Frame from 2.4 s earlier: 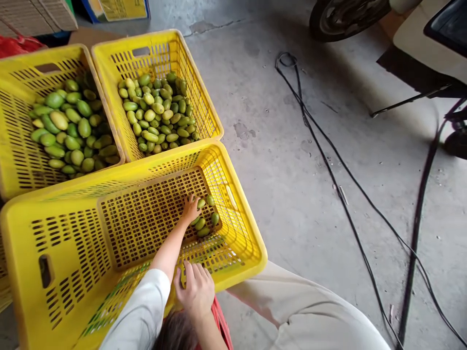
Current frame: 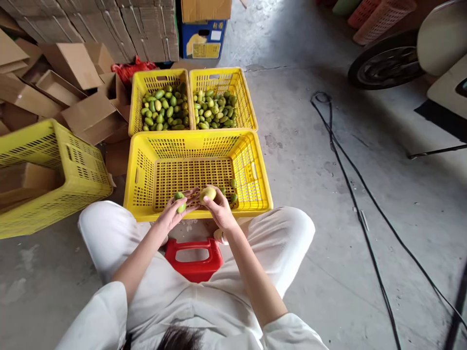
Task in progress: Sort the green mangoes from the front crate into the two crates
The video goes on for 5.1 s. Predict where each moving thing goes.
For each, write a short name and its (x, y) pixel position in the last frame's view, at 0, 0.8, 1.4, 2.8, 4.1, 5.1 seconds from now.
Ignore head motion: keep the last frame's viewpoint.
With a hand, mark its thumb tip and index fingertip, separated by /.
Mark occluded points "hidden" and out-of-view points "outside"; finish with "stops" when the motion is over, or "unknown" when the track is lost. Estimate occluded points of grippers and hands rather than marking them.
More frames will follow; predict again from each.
bright green mango: (180, 202) (177, 204) (179, 204) (189, 208) (187, 206) (170, 197)
pale yellow-green mango: (208, 194) (208, 202) (209, 203) (203, 210) (203, 206) (209, 194)
left hand: (186, 198)/(186, 196) (184, 200)/(184, 200) (186, 203)/(185, 203) (191, 203)/(193, 200) (184, 197)/(188, 197) (169, 188)/(168, 189)
right hand: (203, 198)/(205, 189) (206, 200)/(208, 194) (202, 206)/(206, 197) (199, 200)/(201, 201) (207, 194)/(201, 194) (214, 192)/(213, 182)

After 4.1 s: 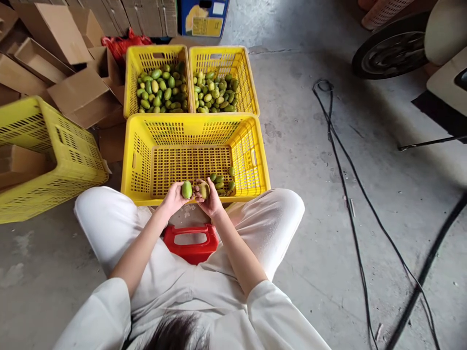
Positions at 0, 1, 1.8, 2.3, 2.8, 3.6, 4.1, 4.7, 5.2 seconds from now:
bright green mango: (187, 190) (170, 181) (174, 190) (178, 183) (181, 180) (178, 183) (180, 180) (184, 181) (181, 190)
pale yellow-green mango: (204, 191) (210, 177) (215, 181) (212, 178) (205, 177) (215, 181) (208, 179) (203, 182) (200, 188)
left hand: (185, 181)/(189, 181) (169, 171)/(169, 173) (183, 179)/(178, 181) (179, 176)/(179, 174) (178, 176)/(181, 172) (183, 180)/(180, 175) (179, 175)/(180, 172) (181, 177)/(183, 173) (185, 179)/(187, 182)
right hand: (207, 178)/(201, 178) (215, 175)/(215, 166) (214, 174)/(214, 170) (215, 174)/(213, 166) (210, 178)/(210, 166) (213, 175)/(214, 169) (214, 175)/(210, 167) (207, 177)/(205, 169) (201, 178)/(196, 179)

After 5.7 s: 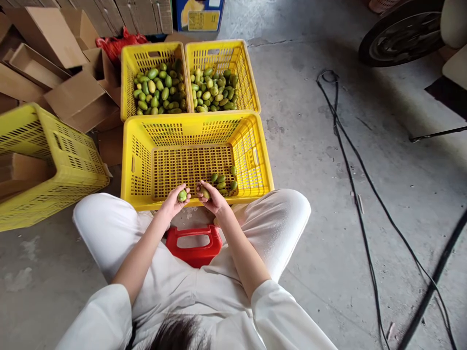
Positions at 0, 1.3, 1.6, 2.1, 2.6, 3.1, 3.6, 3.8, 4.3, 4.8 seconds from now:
bright green mango: (182, 195) (176, 193) (178, 189) (180, 195) (173, 182) (169, 185) (170, 195) (175, 184) (174, 196) (173, 195)
pale yellow-green mango: (204, 193) (206, 184) (208, 189) (205, 191) (202, 181) (206, 180) (204, 196) (204, 184) (206, 190) (208, 188)
left hand: (185, 184)/(184, 188) (182, 182)/(181, 184) (175, 181)/(180, 182) (185, 183)/(184, 186) (169, 176)/(171, 175) (169, 178)/(169, 178) (167, 176)/(169, 188) (168, 179)/(170, 179) (180, 184)/(178, 185) (179, 180)/(177, 188)
right hand: (202, 182)/(200, 182) (207, 179)/(206, 174) (209, 176)/(203, 179) (203, 183)/(201, 178) (204, 182)/(204, 171) (212, 175)/(207, 173) (199, 183)/(200, 187) (208, 177)/(203, 175) (201, 183)/(205, 183) (207, 181)/(206, 176)

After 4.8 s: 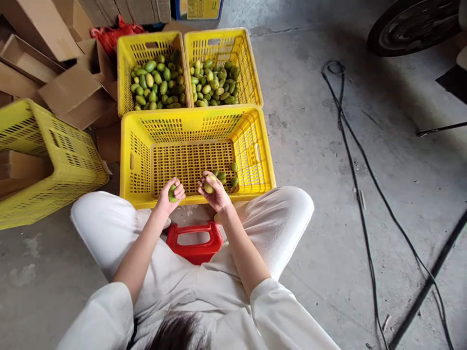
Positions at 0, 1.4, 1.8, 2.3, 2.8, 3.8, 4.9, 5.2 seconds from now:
bright green mango: (173, 193) (168, 191) (176, 180) (172, 187) (170, 189) (172, 188) (174, 191) (173, 192)
pale yellow-green mango: (209, 186) (211, 180) (209, 176) (211, 184) (211, 181) (209, 187) (216, 182) (217, 181)
left hand: (179, 178)/(176, 186) (167, 172)/(170, 187) (171, 174)/(173, 173) (177, 181)/(175, 175) (176, 176)/(176, 180) (173, 179)/(170, 178) (180, 183)/(177, 181) (176, 181)/(175, 181)
right hand: (207, 179)/(206, 174) (212, 175)/(211, 173) (215, 175)/(214, 166) (208, 176)/(210, 176) (211, 177)/(210, 173) (208, 176)/(208, 179) (216, 175)/(215, 170) (216, 174)/(215, 171)

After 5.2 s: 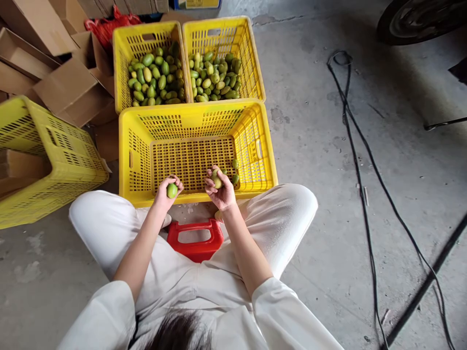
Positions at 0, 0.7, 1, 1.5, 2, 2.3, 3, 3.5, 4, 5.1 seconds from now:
bright green mango: (172, 191) (173, 189) (178, 182) (170, 192) (171, 190) (170, 190) (181, 186) (168, 185) (170, 187) (172, 182)
pale yellow-green mango: (217, 179) (203, 189) (207, 186) (207, 186) (206, 185) (204, 179) (210, 184) (213, 181) (211, 188) (211, 182)
left hand: (176, 180)/(174, 179) (175, 171)/(181, 178) (174, 176)/(175, 171) (173, 173)/(174, 176) (173, 179)/(166, 173) (170, 180)/(163, 177) (181, 182)/(179, 173) (170, 175)/(170, 173) (172, 180)/(172, 169) (169, 171)/(172, 175)
right hand: (216, 172)/(215, 169) (199, 180)/(202, 180) (203, 176)/(205, 178) (204, 176)/(205, 178) (207, 175)/(205, 173) (207, 177)/(206, 168) (205, 180)/(204, 173) (213, 170)/(211, 172) (206, 174)/(207, 179) (214, 169)/(210, 171)

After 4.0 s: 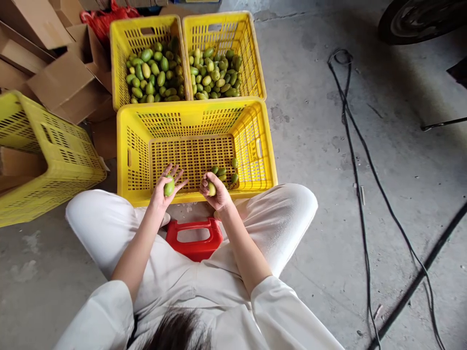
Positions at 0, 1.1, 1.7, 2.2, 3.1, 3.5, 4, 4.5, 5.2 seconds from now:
pale yellow-green mango: (211, 188) (211, 181) (213, 180) (213, 176) (207, 178) (211, 174) (206, 186) (209, 183) hidden
left hand: (172, 179)/(171, 168) (168, 170)/(172, 174) (168, 168)/(173, 175) (168, 169)/(166, 175) (162, 169)/(165, 178) (169, 173)/(176, 172) (178, 171)/(175, 180) (175, 172)/(176, 175) (174, 177)/(172, 178)
right hand: (206, 173)/(208, 178) (215, 168)/(210, 170) (211, 173)/(210, 171) (217, 172)/(212, 169) (211, 173)/(206, 166) (217, 169)/(213, 162) (205, 172)/(201, 177) (211, 174)/(211, 175) (212, 147)/(199, 147)

